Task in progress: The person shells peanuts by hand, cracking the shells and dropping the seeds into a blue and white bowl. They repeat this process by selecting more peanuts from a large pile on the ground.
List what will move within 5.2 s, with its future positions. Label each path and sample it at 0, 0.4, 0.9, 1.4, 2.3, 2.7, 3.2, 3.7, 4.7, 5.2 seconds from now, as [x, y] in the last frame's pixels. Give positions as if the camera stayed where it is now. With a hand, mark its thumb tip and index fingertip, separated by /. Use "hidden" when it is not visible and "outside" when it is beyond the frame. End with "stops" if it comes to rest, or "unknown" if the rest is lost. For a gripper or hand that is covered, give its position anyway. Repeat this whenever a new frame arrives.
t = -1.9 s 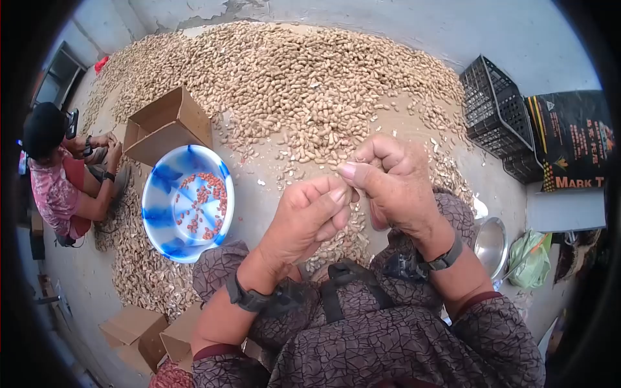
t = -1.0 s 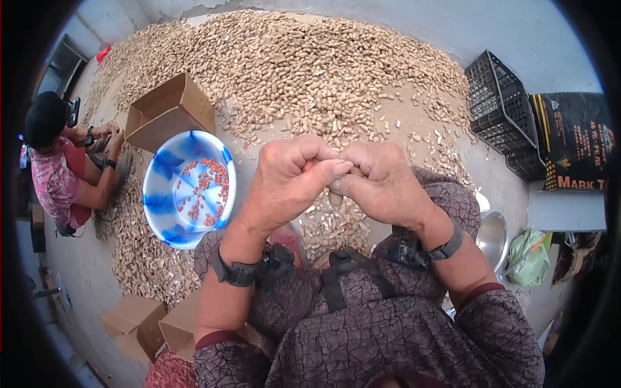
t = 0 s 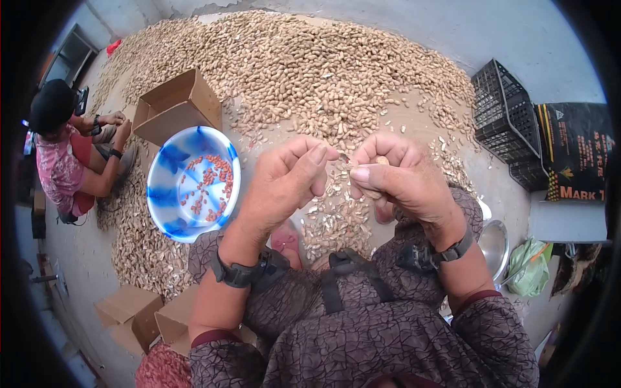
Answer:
peanut pod: [354, 160] [347, 169] [341, 172] [349, 154] [351, 148] [346, 154] hidden hidden hidden hidden
peanut pod: [370, 190] [360, 187] [356, 189] [363, 172] [363, 166] [361, 171] [348, 164] [349, 186] [347, 165] [343, 167]
handful of red peanut seeds: hidden hidden hidden [309, 185] hidden hidden hidden hidden [308, 200] [317, 197]
left hand: [326, 152]/[335, 160] [343, 154]/[345, 162] [334, 145]/[346, 154] [322, 151]/[338, 146] [333, 162]/[355, 143] [334, 153]/[346, 170] [330, 145]/[344, 170] [343, 175]/[338, 183] [329, 155]/[342, 173] [331, 152]/[356, 165]
right hand: [360, 168]/[359, 169] [356, 165]/[356, 177] [354, 168]/[348, 179] [362, 153]/[354, 158] [367, 147]/[353, 152] [362, 156]/[351, 157] [353, 164]/[353, 168] [348, 199]/[361, 203] [354, 170]/[347, 168] [348, 176]/[344, 159]

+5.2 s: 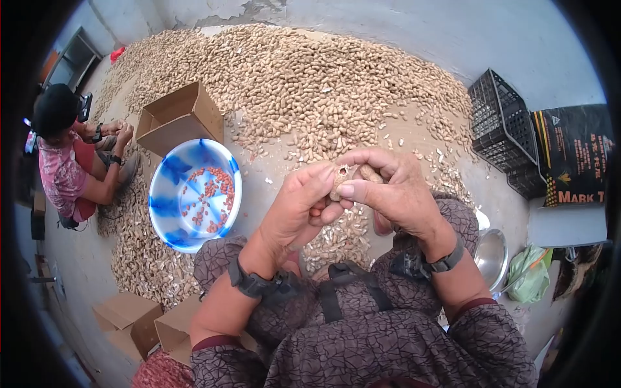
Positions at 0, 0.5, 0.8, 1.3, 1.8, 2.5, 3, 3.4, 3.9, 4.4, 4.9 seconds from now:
peanut pod: [341, 181] [356, 166] [357, 152] [338, 135] [335, 143] [331, 145] [349, 157] [349, 160] [359, 176] hidden hidden
handful of red peanut seeds: [316, 210] hidden hidden hidden hidden hidden hidden [335, 177] [319, 173] hidden hidden
left hand: [330, 167]/[353, 180] [345, 155]/[367, 156] [345, 160]/[367, 151] [328, 136]/[350, 133] [327, 138]/[343, 136] [317, 131]/[335, 150] [331, 136]/[344, 157] [335, 138]/[353, 164] [327, 140]/[340, 155] [363, 164]/[374, 159] [339, 149]/[343, 147]
right hand: [345, 190]/[342, 174] [347, 178]/[337, 168] [349, 159]/[335, 158] [352, 122]/[344, 150] [340, 135]/[340, 150] [334, 153]/[337, 159] [361, 136]/[354, 139] [358, 153]/[356, 153] [361, 155]/[361, 154] [368, 149]/[354, 167] [369, 141]/[364, 153]

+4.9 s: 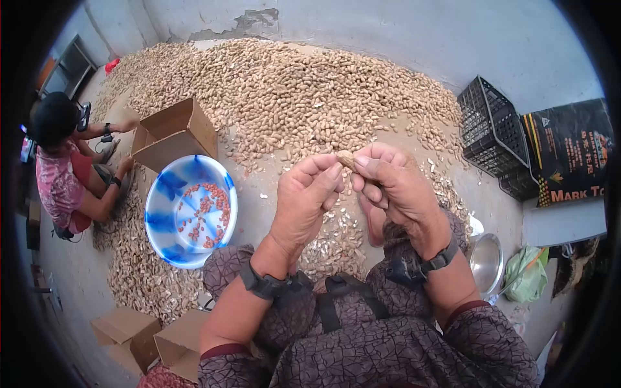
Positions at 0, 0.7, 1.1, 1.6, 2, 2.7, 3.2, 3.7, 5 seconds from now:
peanut pod: [348, 162] [338, 176] [348, 172] [349, 172] [352, 164] [344, 160] [336, 167] [337, 162] [324, 149]
left hand: [334, 166]/[337, 163] [328, 160]/[344, 182] [339, 161]/[363, 164] [360, 177]/[371, 171] [358, 181]/[370, 169] [346, 165]/[359, 171] [334, 165]/[355, 158] [353, 176]/[352, 173] [324, 161]/[337, 145]
right hand: [362, 157]/[358, 169] [346, 170]/[348, 163] [338, 181]/[328, 169] [348, 166]/[330, 175] [346, 164]/[329, 175] [343, 153]/[325, 163] [333, 170]/[312, 170] [331, 166]/[312, 165] [315, 152]/[302, 160]

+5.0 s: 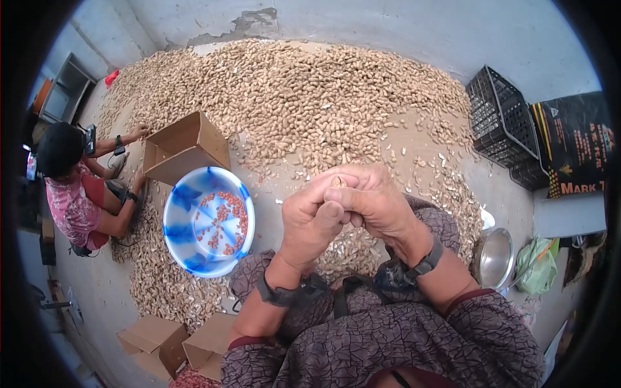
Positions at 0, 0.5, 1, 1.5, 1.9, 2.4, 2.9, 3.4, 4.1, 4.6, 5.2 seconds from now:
peanut pod: [338, 183] [336, 183] [334, 179] [326, 179] [341, 180] [343, 182] [350, 186] [354, 188] [354, 186] [347, 173] [339, 181]
left hand: [338, 201]/[349, 174] [320, 185]/[349, 174] [304, 174]/[345, 182] [319, 175]/[335, 175] [340, 185]/[346, 172] [339, 186]/[347, 177] [347, 190]/[352, 182] [350, 190]/[354, 185] [345, 180]/[348, 178] [339, 172]/[347, 173] [316, 162]/[345, 178]
right hand: [330, 190]/[317, 193] [327, 196]/[324, 206] [321, 188]/[319, 198] [337, 177]/[331, 166] [348, 175]/[340, 168] [355, 182]/[345, 180] [362, 185]/[352, 186] [359, 186]/[347, 185] [356, 184]/[344, 185] [352, 177]/[345, 168] [349, 196]/[342, 181]

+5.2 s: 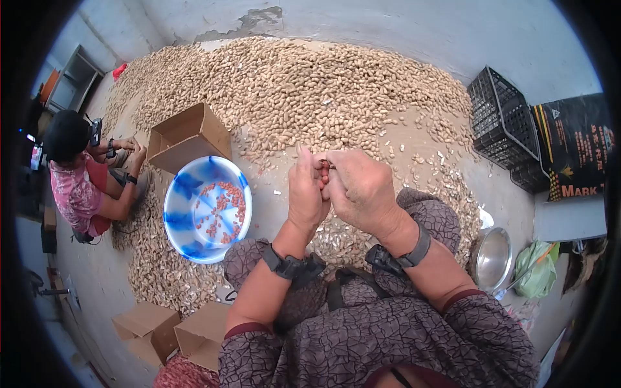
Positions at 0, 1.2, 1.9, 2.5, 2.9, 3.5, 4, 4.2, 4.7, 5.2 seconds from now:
peanut pod: [326, 163] [329, 153] [315, 140] [333, 150] [343, 167] [342, 164] [337, 165] stops
handful of red peanut seeds: [324, 177] [319, 171] hidden hidden [328, 170] hidden hidden hidden hidden [326, 203]
left hand: [306, 145]/[333, 161] [309, 137]/[322, 157] [310, 147]/[322, 145] [326, 157]/[333, 153] [336, 169]/[339, 175] [336, 161]/[334, 174] [318, 148]/[333, 160] [315, 147]/[331, 161] [327, 151]/[343, 168] [340, 173]/[353, 181]
right hand: [335, 176]/[328, 162] [344, 162]/[337, 143] [325, 135]/[316, 137] [340, 154]/[338, 145] [351, 161]/[349, 161] [345, 160]/[348, 166] [348, 160]/[345, 164] [349, 151]/[344, 159] [343, 156]/[341, 161] [346, 161]/[341, 163]

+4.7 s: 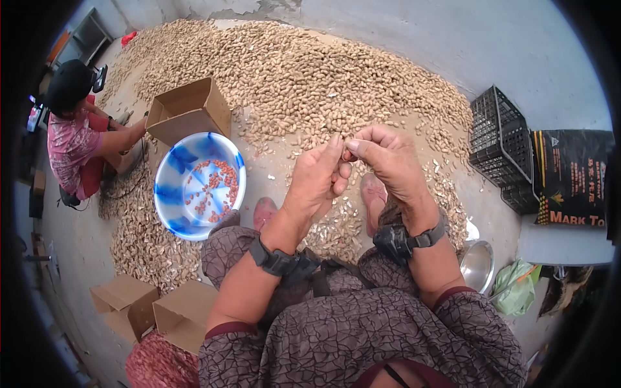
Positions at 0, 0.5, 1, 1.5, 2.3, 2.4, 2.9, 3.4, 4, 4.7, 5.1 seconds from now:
peanut pod: hidden hidden hidden hidden [345, 141] [349, 144] [354, 154] [358, 163] [353, 163] [340, 163] [346, 167]
handful of red peanut seeds: hidden [330, 187] [302, 174] [203, 170] hidden hidden hidden hidden hidden hidden hidden
left hand: [336, 137]/[349, 156] [347, 159]/[359, 169] [307, 155]/[316, 161] [206, 160]/[207, 170] [333, 138]/[339, 134] [335, 138]/[343, 135] [355, 163]/[360, 148] [358, 172]/[367, 167] [344, 159]/[357, 166] [333, 152]/[341, 160] [338, 158]/[346, 164]
right hand: [353, 144]/[350, 148] [356, 148]/[350, 149] [350, 162]/[354, 162] [311, 185]/[330, 186] [370, 140]/[359, 136] [363, 148]/[356, 140] [364, 149]/[358, 145] [364, 159]/[368, 164] [362, 154]/[360, 158] [347, 177]/[341, 171] [357, 166]/[349, 157]

